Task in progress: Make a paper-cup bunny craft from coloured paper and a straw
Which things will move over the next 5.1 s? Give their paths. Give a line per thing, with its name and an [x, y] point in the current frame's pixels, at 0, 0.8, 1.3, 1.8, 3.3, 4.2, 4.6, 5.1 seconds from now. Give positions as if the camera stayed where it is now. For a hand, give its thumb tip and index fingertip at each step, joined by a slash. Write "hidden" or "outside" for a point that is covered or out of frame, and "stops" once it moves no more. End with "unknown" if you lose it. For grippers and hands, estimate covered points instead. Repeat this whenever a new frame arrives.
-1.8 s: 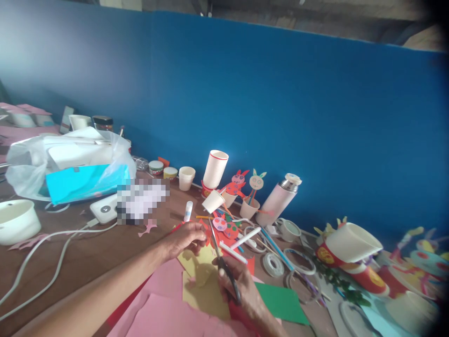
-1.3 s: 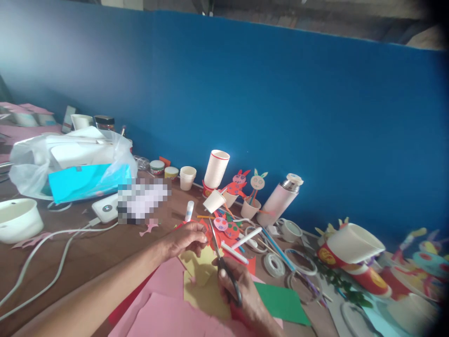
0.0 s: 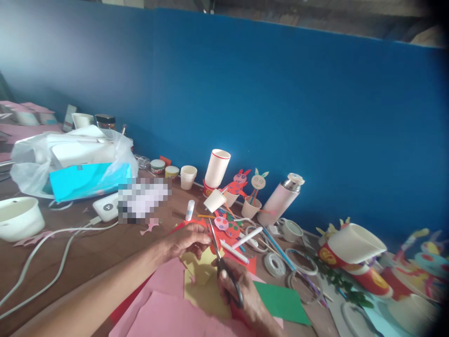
left hand: [211, 241]/[207, 245] [209, 240]/[206, 240] [208, 243]/[205, 244] [207, 242]/[205, 243] [209, 241]/[205, 241] [207, 242]/[204, 244] [204, 242]/[201, 244] [201, 243]/[198, 244]

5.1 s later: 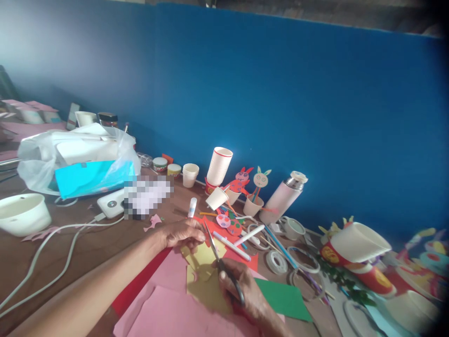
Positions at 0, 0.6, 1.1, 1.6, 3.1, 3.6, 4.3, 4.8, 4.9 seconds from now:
black-handled scissors: [220, 264] [220, 264] [220, 264] [221, 264] [246, 248] [246, 249] [228, 249] [223, 253] [223, 253]
small red paper cutout: [207, 240] [206, 240] [208, 240] [207, 240] [209, 229] [210, 230] [219, 238] [216, 236] [214, 236]
left hand: [204, 240]/[201, 241] [204, 241]/[200, 242] [206, 241]/[202, 243] [207, 242]/[202, 244] [212, 230]/[208, 239] [213, 231]/[209, 236] [217, 234]/[214, 237] [213, 234]/[213, 236] [213, 235]/[212, 236]
right hand: [219, 271]/[214, 271] [219, 273]/[213, 273] [222, 277]/[213, 271] [221, 273]/[213, 273] [248, 256]/[245, 239] [248, 257]/[242, 243] [227, 262]/[223, 253] [223, 270]/[218, 257] [223, 270]/[218, 258]

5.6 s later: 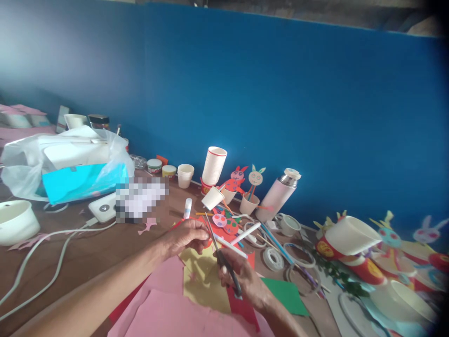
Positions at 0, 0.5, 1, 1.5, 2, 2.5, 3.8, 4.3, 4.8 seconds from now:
black-handled scissors: [220, 256] [219, 255] [219, 257] [224, 258] [228, 257] [228, 259] [244, 276] [251, 305] [251, 305]
small red paper cutout: [210, 238] [209, 239] [209, 239] [208, 236] [206, 230] [208, 235] [206, 225] [210, 229] [222, 256]
left hand: [209, 235]/[209, 237] [208, 237]/[208, 239] [209, 237]/[207, 240] [209, 238]/[207, 241] [208, 239]/[204, 243] [209, 238]/[207, 241] [206, 222]/[203, 228] [211, 227]/[209, 235] [223, 253]/[219, 262]
right hand: [220, 268]/[214, 262] [220, 269]/[214, 261] [221, 269]/[213, 261] [222, 273]/[217, 264] [231, 273]/[226, 267] [230, 273]/[224, 267] [261, 291]/[254, 287] [247, 262]/[242, 260] [225, 257]/[226, 264]

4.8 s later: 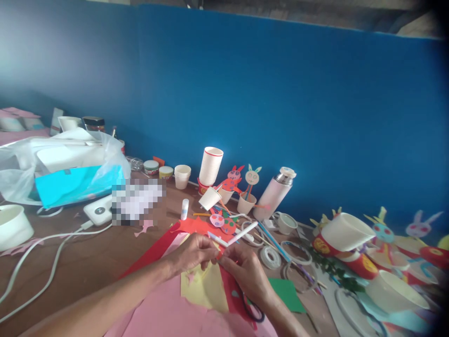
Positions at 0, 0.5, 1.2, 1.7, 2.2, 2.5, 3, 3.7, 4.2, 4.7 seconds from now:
small red paper cutout: [219, 256] [218, 258] [217, 260] [216, 261] [215, 262] [216, 261] [217, 257] [223, 252] [228, 247] [229, 244]
round red paper bunny face: [202, 242] [202, 242] [203, 247] [203, 248] [202, 248] [202, 248] [209, 245] [220, 239] [223, 241] [224, 242]
left hand: [220, 253]/[217, 262] [205, 229]/[207, 230] [205, 242]/[206, 241] [200, 243]/[203, 241] stops
right hand: [222, 257]/[224, 264] [221, 256]/[226, 263] [221, 261]/[223, 265] [221, 264]/[222, 266] [219, 263]/[222, 266] [219, 261]/[222, 265] [219, 256]/[222, 260] [222, 249]/[225, 254] [229, 241]/[233, 247] [229, 242]/[232, 247]

